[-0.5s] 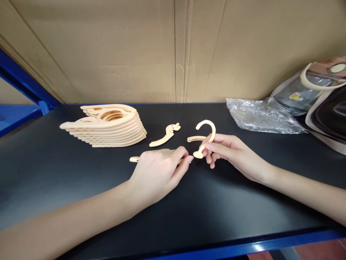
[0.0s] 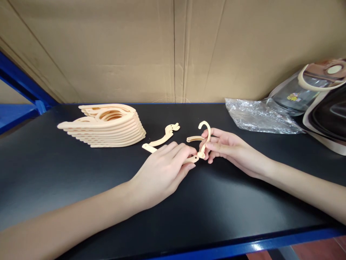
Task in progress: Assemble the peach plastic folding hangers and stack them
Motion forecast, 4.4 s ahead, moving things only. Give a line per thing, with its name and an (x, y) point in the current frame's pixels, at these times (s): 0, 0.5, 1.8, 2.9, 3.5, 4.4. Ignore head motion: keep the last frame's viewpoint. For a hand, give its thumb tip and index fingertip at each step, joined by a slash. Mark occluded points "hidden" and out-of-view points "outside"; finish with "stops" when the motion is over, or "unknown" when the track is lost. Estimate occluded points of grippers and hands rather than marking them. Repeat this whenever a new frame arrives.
left hand: (192, 162)/(194, 159) (192, 165)/(197, 159) (195, 171)/(201, 165) (191, 169)/(200, 165) (192, 167)/(202, 164) (192, 167)/(197, 165)
right hand: (204, 145)/(201, 142) (205, 146)/(195, 133) (204, 151)/(197, 141) (202, 149)/(204, 143) (204, 148)/(199, 142) (202, 151)/(205, 145)

